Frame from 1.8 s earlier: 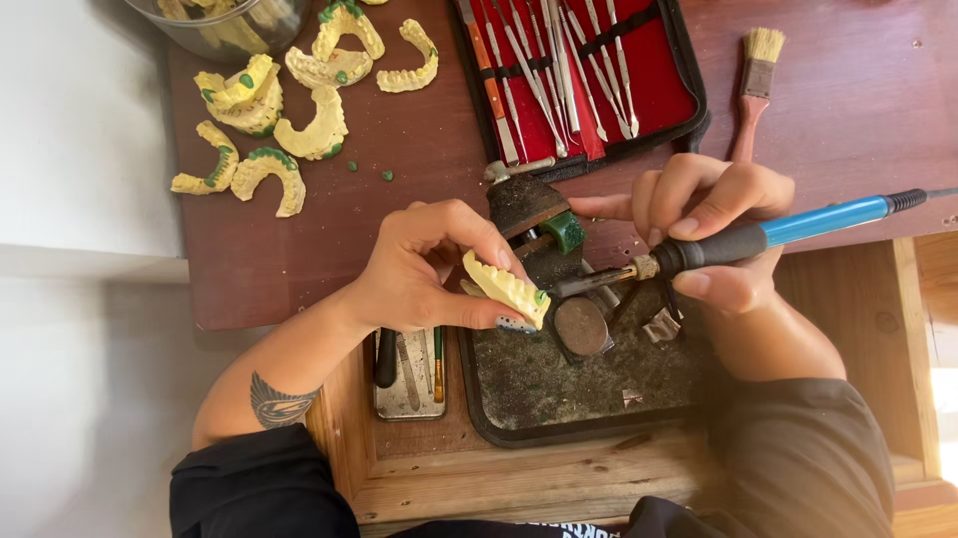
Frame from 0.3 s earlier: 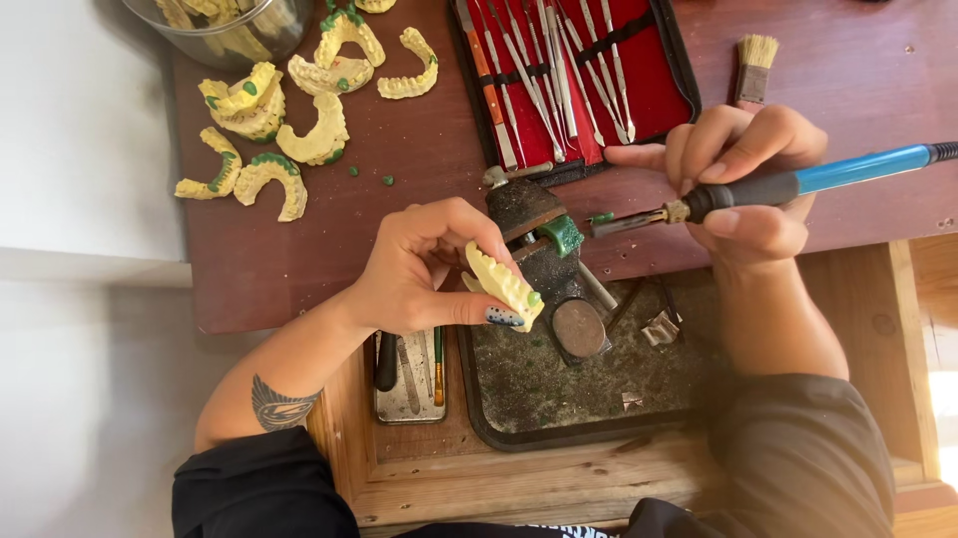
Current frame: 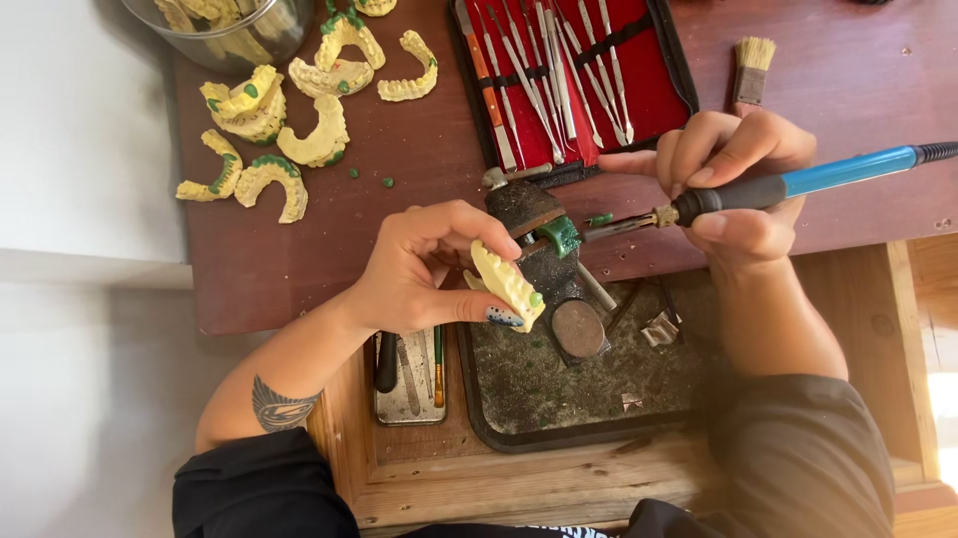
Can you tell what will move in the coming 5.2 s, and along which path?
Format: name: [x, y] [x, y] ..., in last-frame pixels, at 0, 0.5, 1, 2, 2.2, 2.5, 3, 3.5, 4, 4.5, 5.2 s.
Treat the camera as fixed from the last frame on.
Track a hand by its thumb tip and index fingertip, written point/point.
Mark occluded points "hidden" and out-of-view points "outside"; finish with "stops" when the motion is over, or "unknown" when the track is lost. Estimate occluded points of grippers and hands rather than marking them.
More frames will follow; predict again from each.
blue and gray soldering iron: [768, 190] [764, 190] [763, 189] [738, 237] stops
right hand: [702, 219]/[715, 185] [697, 221]/[711, 183] [697, 217]/[712, 183] [678, 271]/[684, 232] [679, 276]/[684, 238] stops

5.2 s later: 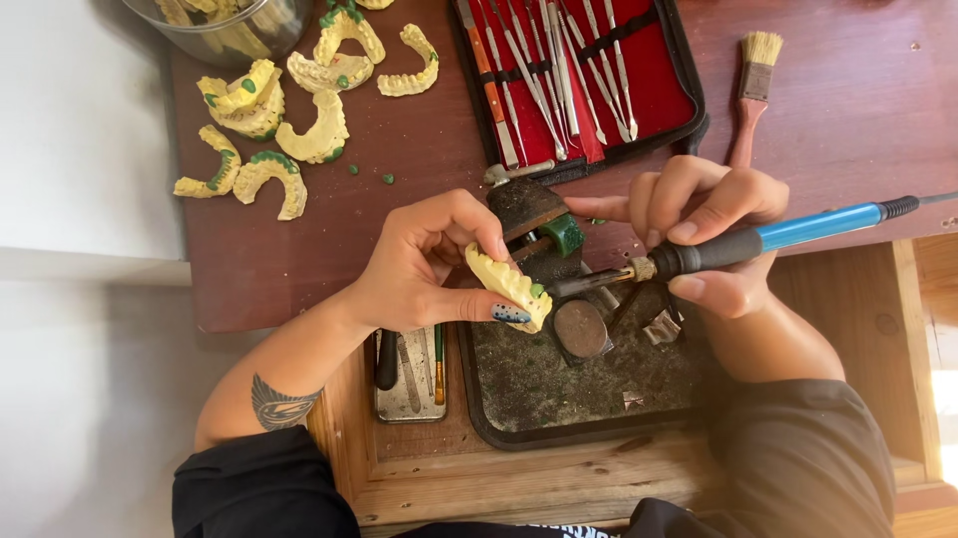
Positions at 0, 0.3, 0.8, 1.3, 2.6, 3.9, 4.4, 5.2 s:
blue and gray soldering iron: [744, 244] [747, 244] [751, 242] [786, 182] [777, 189] [777, 190] [768, 231] [754, 243]
right hand: [682, 281]/[689, 243] [683, 279]/[692, 240] [690, 273]/[702, 238] [723, 212]/[732, 178] [711, 218]/[724, 184] [708, 219]/[720, 185] [707, 265]/[713, 231] [689, 282]/[695, 243]

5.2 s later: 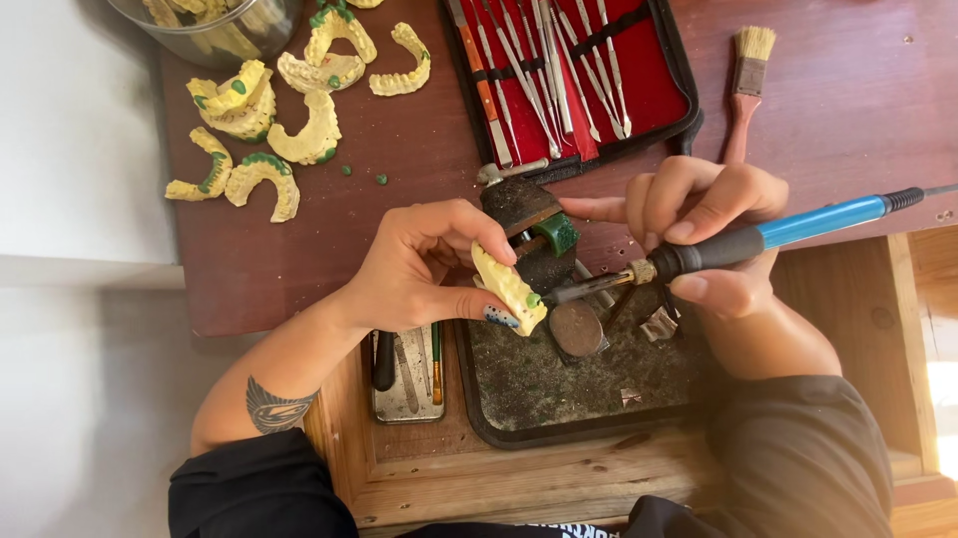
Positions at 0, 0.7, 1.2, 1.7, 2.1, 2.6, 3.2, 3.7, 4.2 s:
blue and gray soldering iron: [747, 241] [744, 240] [746, 238] [743, 237] [746, 237] [747, 239] [746, 236] [790, 190] [774, 189]
right hand: [683, 280]/[688, 241] [678, 279]/[687, 240] [679, 277]/[688, 238] [677, 276]/[686, 236] [679, 273]/[688, 234] [681, 276]/[690, 237] [679, 273]/[689, 233] [730, 219]/[733, 187] [708, 214]/[720, 183]

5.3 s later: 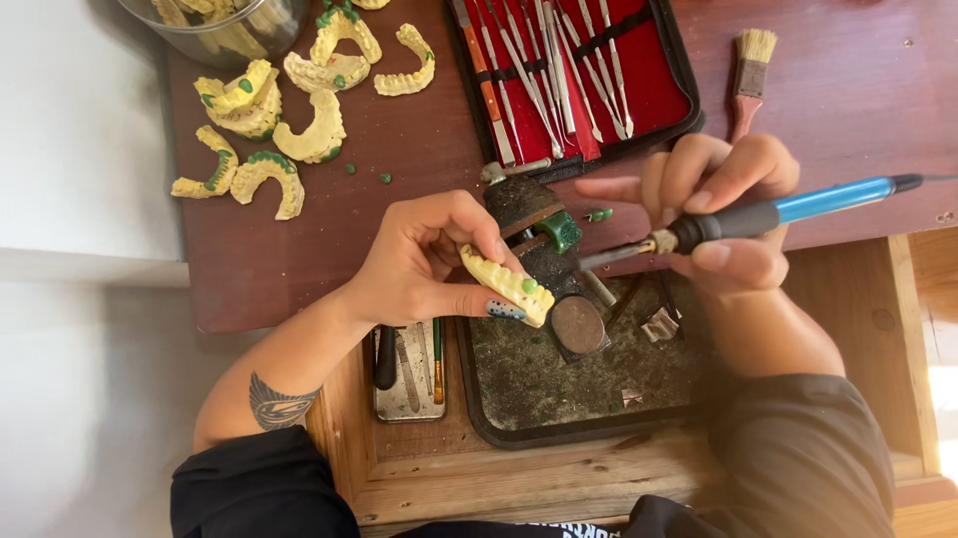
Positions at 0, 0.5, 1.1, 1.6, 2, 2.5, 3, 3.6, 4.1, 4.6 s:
blue and gray soldering iron: [762, 217] [741, 237] [738, 238] [742, 236] [739, 236] [741, 236] [742, 234] [741, 234] [744, 237] [740, 246]
right hand: [702, 246]/[712, 215] [678, 273]/[686, 234] [675, 273]/[684, 235] [679, 271]/[688, 232] [676, 271]/[686, 232] [676, 271]/[687, 232] [678, 269]/[686, 230] [676, 270]/[688, 230] [681, 271]/[692, 231] [678, 282]/[687, 240]

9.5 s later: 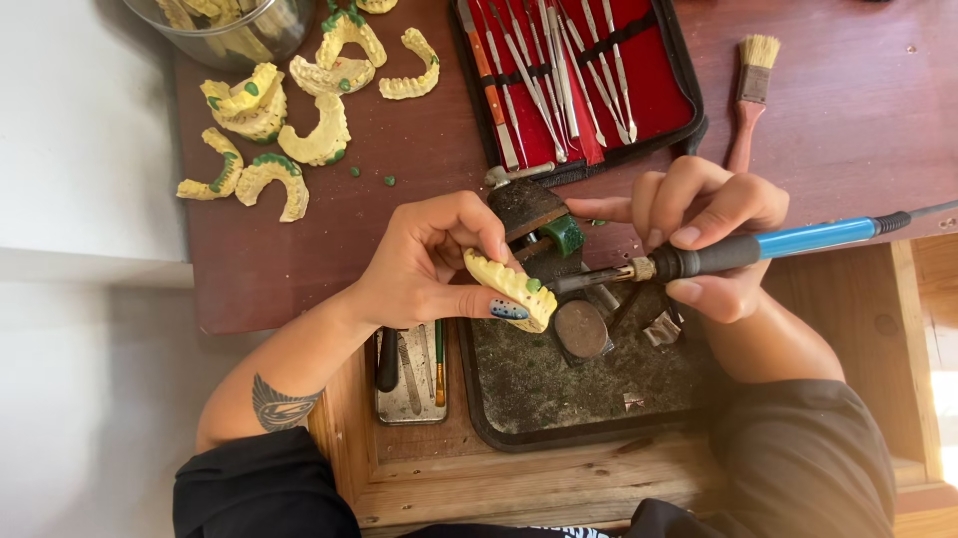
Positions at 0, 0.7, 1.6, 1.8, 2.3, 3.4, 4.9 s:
yellow dental cast with green wax: [512, 287] [511, 286] [485, 266] [477, 264] [481, 244] [469, 182] [445, 199]
blue and gray soldering iron: [742, 251] [747, 248] [796, 150] [794, 144] [785, 139] [780, 138] [790, 183]
left hand: [502, 308]/[499, 259] [502, 308]/[499, 258] [462, 266]/[470, 232] [450, 252]/[482, 238] [441, 295]/[480, 217] [424, 167]/[453, 97] [453, 216]/[425, 181]
right hand: [679, 287]/[693, 244] [684, 282]/[695, 242] [740, 164]/[760, 113] [738, 157]/[758, 103] [731, 152]/[747, 105] [727, 148]/[742, 104] [720, 213]/[730, 169]

